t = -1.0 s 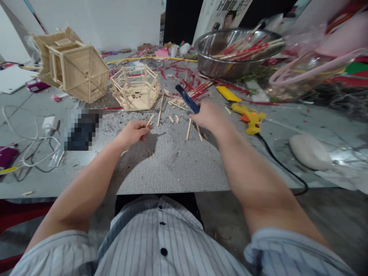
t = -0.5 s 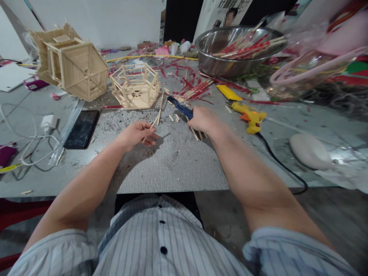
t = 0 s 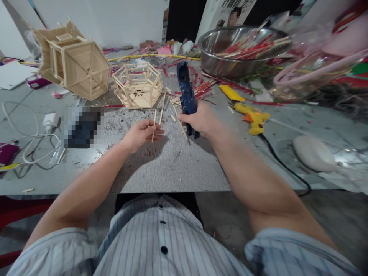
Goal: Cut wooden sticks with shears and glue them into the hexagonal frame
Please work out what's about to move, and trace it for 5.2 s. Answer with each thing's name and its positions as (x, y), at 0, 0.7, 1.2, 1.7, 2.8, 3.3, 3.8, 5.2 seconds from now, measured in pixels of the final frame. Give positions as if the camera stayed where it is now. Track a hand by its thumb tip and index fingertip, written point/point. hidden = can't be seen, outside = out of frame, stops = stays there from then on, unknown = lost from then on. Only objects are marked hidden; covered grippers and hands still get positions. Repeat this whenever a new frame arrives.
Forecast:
blue shears: (187, 98) (176, 102) (169, 107) (175, 101) (175, 101) (181, 100) (177, 103) (174, 102)
short wooden stick: (154, 126) (154, 126) (153, 125) (157, 126) (156, 126) (159, 129) (162, 142) (148, 115)
short wooden stick: (181, 124) (157, 124) (155, 123) (159, 124) (159, 124) (161, 127) (164, 139) (150, 112)
left hand: (157, 126)/(158, 129) (162, 128)/(161, 130) (158, 130)/(156, 130) (159, 134)/(159, 133) (159, 134)/(158, 135) (162, 138)/(161, 138) (171, 147)/(166, 147) (147, 124)/(148, 128)
right hand: (177, 117)/(180, 111) (163, 125)/(168, 118) (162, 128)/(165, 115) (168, 121)/(170, 111) (167, 121)/(170, 110) (167, 121)/(170, 117) (163, 127)/(167, 121) (180, 121)/(177, 104)

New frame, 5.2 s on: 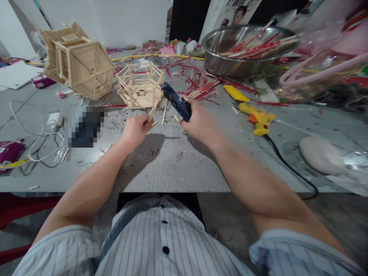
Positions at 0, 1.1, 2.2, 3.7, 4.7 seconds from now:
blue shears: (177, 102) (166, 114) (173, 108) (168, 114) (167, 114)
left hand: (150, 124)/(151, 127) (146, 120)/(146, 119) (146, 117)/(146, 107) (157, 113)/(156, 120) (156, 114)/(156, 123)
right hand: (183, 120)/(181, 104) (178, 128)/(173, 113) (181, 124)/(178, 120) (174, 129)/(168, 115) (175, 128)/(171, 119)

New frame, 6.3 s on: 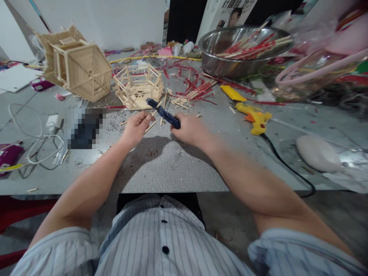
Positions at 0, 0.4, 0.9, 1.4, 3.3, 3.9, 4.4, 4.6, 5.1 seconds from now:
blue shears: (165, 113) (179, 114) (184, 109) (191, 105) (200, 94) (196, 98) (198, 96) stops
short wooden stick: hidden hidden hidden hidden hidden hidden (170, 132) (165, 125) (166, 137)
short wooden stick: (151, 114) (146, 122) (130, 121) stops
long wooden stick: (164, 107) (164, 107) (164, 107) (164, 107) (164, 107) (163, 108) (179, 119) (182, 116) (179, 119)
short wooden stick: (149, 128) (149, 128) (150, 127) (137, 121) (131, 127) stops
left hand: (150, 116)/(153, 122) (144, 125)/(144, 126) (147, 129)/(146, 130) (135, 122)/(135, 123) (161, 121)/(156, 119) (155, 120)/(153, 118) (174, 137)/(165, 143) (173, 129)/(168, 133) (172, 130)/(175, 137)
right hand: (174, 128)/(171, 124) (181, 125)/(188, 113) (183, 120)/(193, 101) (189, 117)/(200, 100) (186, 105)/(189, 105) (184, 110)/(186, 107) (179, 107)/(183, 110) (181, 105)/(185, 109) (179, 109)/(183, 111)

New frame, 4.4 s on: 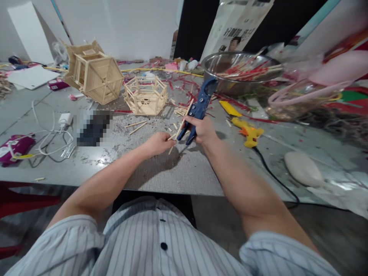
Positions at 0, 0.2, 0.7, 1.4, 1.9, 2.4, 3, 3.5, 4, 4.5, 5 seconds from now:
blue shears: (199, 107) (202, 107) (201, 107) (201, 106) (190, 111) (196, 105) (194, 106) (178, 115) (174, 118) stops
short wooden stick: (171, 137) (168, 130) (168, 141) (168, 138) (163, 121) (166, 117) (169, 125) (161, 117) (157, 119) stops
long wooden stick: (181, 126) (183, 123) (180, 125) (180, 126) (181, 133) (160, 143) stops
left hand: (175, 142)/(166, 146) (175, 135)/(170, 137) (174, 135)/(176, 142) (173, 132)/(174, 139) (158, 111)/(157, 119) (159, 114)/(158, 117) (165, 127)/(166, 127) (162, 118)/(161, 120) stops
right hand: (181, 115)/(185, 119) (183, 114)/(187, 117) (182, 117)/(185, 119) (182, 118)/(184, 118) (176, 124)/(185, 124) (175, 119)/(181, 116) (175, 120)/(179, 117) (179, 128)/(177, 112) stops

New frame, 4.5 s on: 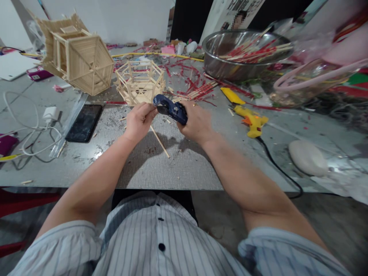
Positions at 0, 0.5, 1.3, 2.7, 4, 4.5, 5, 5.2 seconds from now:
blue shears: (171, 110) (171, 109) (170, 109) (170, 109) (174, 104) (175, 103) (189, 99) (190, 99)
short wooden stick: (153, 111) (152, 111) (152, 111) (153, 110) hidden hidden (162, 119) (165, 120)
long wooden stick: (158, 138) (158, 138) (158, 138) (158, 138) (156, 138) (155, 137) (169, 123) (172, 123)
left hand: (157, 110)/(156, 114) (157, 110)/(157, 112) (158, 109)/(157, 113) (158, 109)/(158, 112) (156, 135)/(152, 135) (156, 137)/(153, 137) (164, 129)/(161, 133) (167, 132)/(163, 134)
right hand: (178, 121)/(175, 105) (178, 121)/(175, 105) (177, 123)/(174, 108) (176, 123)/(174, 111) (177, 120)/(178, 110) (177, 120)/(177, 111) (173, 113)/(179, 112) (170, 114)/(176, 114)

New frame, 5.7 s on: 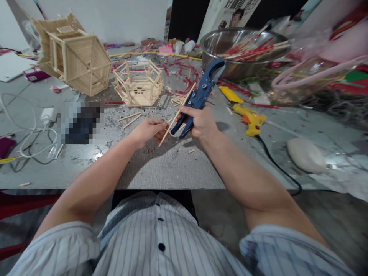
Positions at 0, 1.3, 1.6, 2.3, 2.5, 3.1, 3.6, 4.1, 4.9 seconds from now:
blue shears: (199, 96) (198, 95) (198, 93) (170, 107) stops
long wooden stick: (177, 115) (175, 116) (168, 101) (173, 91) (175, 88) stops
left hand: (168, 124)/(169, 131) (172, 133)/(170, 136) (163, 122)/(163, 126) unknown
right hand: (176, 107)/(181, 109) (175, 109)/(178, 110) (180, 109)/(181, 106) (178, 123)/(176, 102) (176, 124)/(174, 104) (175, 125)/(172, 107) (175, 125)/(173, 106) (176, 124)/(173, 113) (176, 123)/(177, 114)

